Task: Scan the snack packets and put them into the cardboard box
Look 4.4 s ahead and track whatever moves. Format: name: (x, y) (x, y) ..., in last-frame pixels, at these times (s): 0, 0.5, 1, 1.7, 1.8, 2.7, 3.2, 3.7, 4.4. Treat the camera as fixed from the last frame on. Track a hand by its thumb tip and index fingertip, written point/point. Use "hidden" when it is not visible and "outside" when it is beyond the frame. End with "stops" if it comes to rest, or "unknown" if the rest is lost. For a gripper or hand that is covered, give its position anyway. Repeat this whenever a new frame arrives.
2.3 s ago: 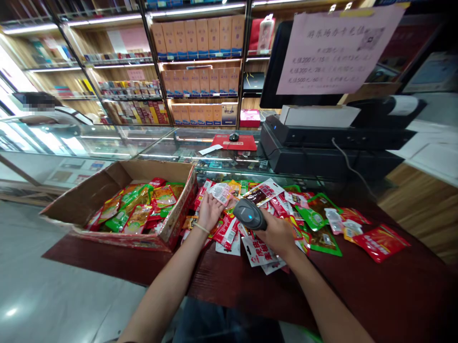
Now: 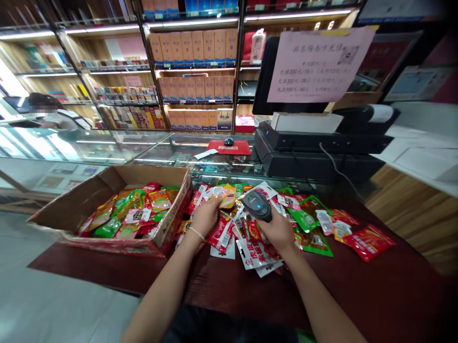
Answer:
black handheld barcode scanner: (257, 206) (258, 206) (249, 215) (256, 207) (254, 207) (262, 203) (287, 195) (291, 196) (258, 208)
orange snack packet: (225, 197) (219, 193) (218, 193) (218, 184) (197, 176) (110, 214) stops
white packet with dark brown snack: (265, 191) (265, 191) (265, 191) (265, 191) (265, 191) (262, 193) (261, 194) (264, 201) (210, 191)
left hand: (216, 209)/(224, 201) (217, 198)/(216, 194) (216, 198)/(213, 196) (211, 191)/(209, 185) (185, 185)/(183, 175) (220, 205)/(223, 195) (260, 209)/(258, 197) (261, 206)/(259, 199) (215, 195)/(211, 191)
right hand: (257, 216)/(262, 207) (257, 217)/(262, 205) (252, 226)/(252, 213) (255, 218)/(258, 210) (254, 218)/(257, 210) (262, 213)/(267, 203) (286, 206)/(294, 199) (288, 205)/(297, 198) (261, 218)/(265, 206)

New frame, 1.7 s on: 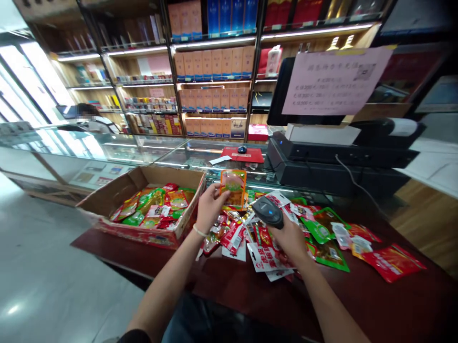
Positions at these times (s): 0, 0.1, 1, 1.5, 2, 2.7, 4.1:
black handheld barcode scanner: (268, 212) (266, 212) (273, 209) (299, 204) (303, 205) (270, 214) (235, 200)
orange snack packet: (233, 188) (214, 179) (136, 207) (136, 207) (136, 207) (136, 207) hidden
white packet with dark brown snack: (277, 199) (277, 199) (274, 200) (273, 201) (276, 208) (224, 194) (156, 195)
left hand: (227, 192)/(225, 187) (206, 185)/(204, 176) (234, 206)/(237, 198) (271, 216)/(270, 204) (273, 213)/(271, 206) (229, 198)/(224, 194) (151, 190)/(152, 181)
right hand: (266, 223)/(270, 216) (265, 223)/(269, 216) (274, 219)/(279, 210) (298, 214)/(307, 208) (300, 213)/(310, 208) (272, 224)/(276, 212) (235, 209)/(241, 198)

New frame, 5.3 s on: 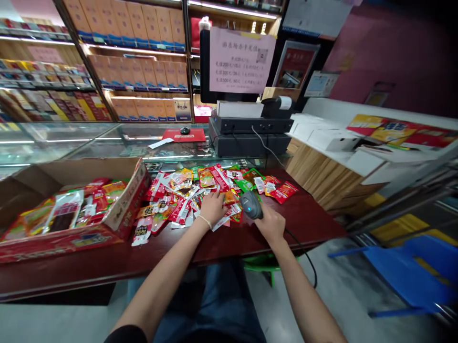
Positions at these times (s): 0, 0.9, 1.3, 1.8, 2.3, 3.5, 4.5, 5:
black handheld barcode scanner: (251, 205) (208, 194) (211, 196) (202, 184) (161, 180) (212, 177) (206, 184) (208, 183)
red-edged orange snack packet: (230, 202) (181, 181) (183, 180) (159, 164) (97, 197) stops
left hand: (225, 206)/(225, 195) (170, 188)/(169, 191) (171, 187)/(171, 187) (132, 174)/(135, 168) (69, 197)/(75, 188) (180, 179)/(183, 175) (175, 179)/(175, 176) (172, 177)/(177, 172)
right hand: (255, 212)/(257, 204) (212, 197)/(213, 188) (213, 201)/(215, 191) (204, 191)/(205, 180) (166, 188)/(167, 176) (216, 184)/(216, 175) (210, 190)/(210, 179) (210, 188)/(212, 180)

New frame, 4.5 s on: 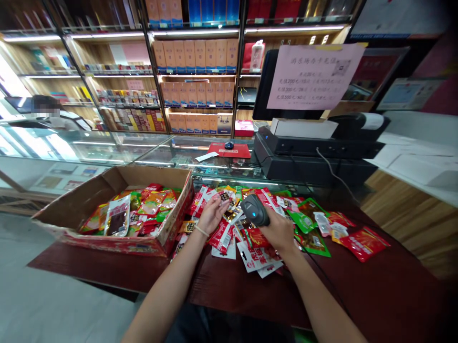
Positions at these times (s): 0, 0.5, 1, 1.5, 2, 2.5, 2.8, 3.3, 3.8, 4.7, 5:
black handheld barcode scanner: (255, 211) (257, 210) (254, 214) (247, 219) (250, 215) (253, 212) (258, 208) (299, 196) (302, 196) (258, 208) (256, 211)
small pale pink snack packet: (223, 199) (223, 196) (221, 195) (225, 196) (225, 195) (132, 180) hidden hidden hidden hidden hidden
red-edged orange snack packet: hidden hidden hidden (251, 199) (251, 199) (251, 199) (251, 199) (251, 199) (251, 197) (221, 191) (223, 194)
left hand: (221, 199)/(221, 195) (220, 198)/(225, 192) (221, 199)/(217, 189) (228, 206)/(221, 189) (228, 204)/(222, 188) (139, 188)/(133, 170) (137, 195)/(138, 181) (250, 205)/(254, 194) (261, 211)/(262, 201) (216, 192)/(216, 192) (216, 192)/(216, 193)
right hand: (260, 219)/(261, 206) (261, 218)/(263, 207) (257, 222)/(258, 208) (252, 229)/(249, 211) (253, 225)/(252, 210) (254, 221)/(257, 207) (256, 218)/(262, 205) (293, 205)/(303, 201) (297, 204)/(305, 201) (261, 218)/(267, 202) (259, 220)/(263, 208)

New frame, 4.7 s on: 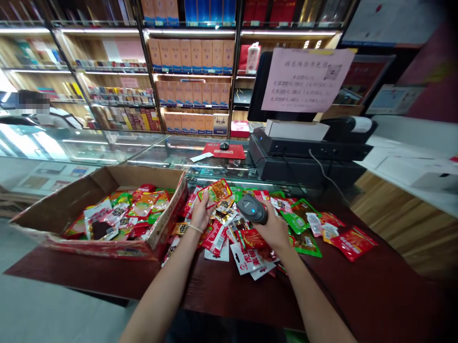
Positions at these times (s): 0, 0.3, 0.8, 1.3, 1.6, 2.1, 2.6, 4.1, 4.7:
black handheld barcode scanner: (252, 210) (250, 212) (255, 210) (252, 209) (249, 210) (241, 216) (240, 218) (203, 206) (252, 202)
red-edged orange snack packet: (215, 192) (217, 195) (223, 190) (144, 202) hidden hidden hidden hidden hidden
small yellow and white snack packet: hidden hidden hidden hidden hidden (219, 205) (206, 205) (151, 213) (130, 217)
left hand: (209, 193)/(209, 193) (210, 193)/(210, 194) (219, 193)/(219, 188) (144, 202)/(147, 185) (165, 203)/(171, 190) (210, 217)/(220, 203) (206, 205)/(205, 197) (144, 212)/(147, 200) (224, 216)/(226, 205)
right hand: (255, 219)/(260, 203) (252, 222)/(256, 209) (255, 219)/(260, 206) (251, 219)/(258, 207) (248, 220)/(255, 208) (245, 225)/(246, 213) (244, 227)/(244, 215) (210, 216)/(210, 203) (255, 212)/(257, 202)

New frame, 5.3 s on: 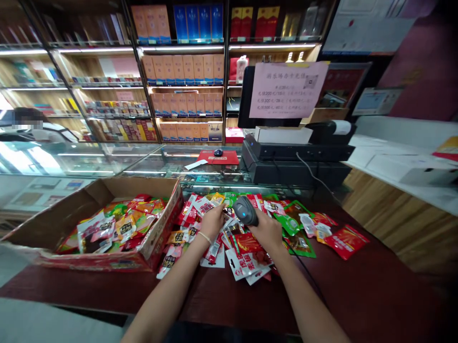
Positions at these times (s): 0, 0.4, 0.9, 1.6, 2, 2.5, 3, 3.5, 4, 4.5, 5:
black handheld barcode scanner: (245, 212) (234, 221) (231, 224) (222, 211) (187, 214) (236, 215) (313, 225) (311, 226) (270, 211) (236, 224) (234, 227)
small yellow and white snack packet: (218, 201) (206, 208) (211, 205) (166, 191) hidden hidden hidden hidden hidden hidden hidden
small pink and white snack packet: hidden hidden hidden hidden hidden hidden (261, 201) (258, 200) (229, 203) (204, 206) (206, 206)
left hand: (225, 214)/(227, 206) (207, 206)/(208, 203) (210, 208)/(210, 204) (167, 197)/(169, 184) (122, 217)/(127, 203) (190, 214)/(196, 201) (269, 217)/(275, 205) (272, 212)/(278, 209) (228, 202)/(229, 202) (207, 210)/(206, 206) (208, 211)/(207, 207)
right hand: (252, 221)/(252, 211) (240, 228)/(240, 217) (237, 232)/(238, 223) (227, 220)/(227, 209) (195, 223)/(195, 212) (243, 224)/(244, 215) (317, 237)/(321, 228) (319, 239)/(320, 232) (278, 222)/(278, 212) (243, 231)/(241, 217) (241, 234)/(240, 222)

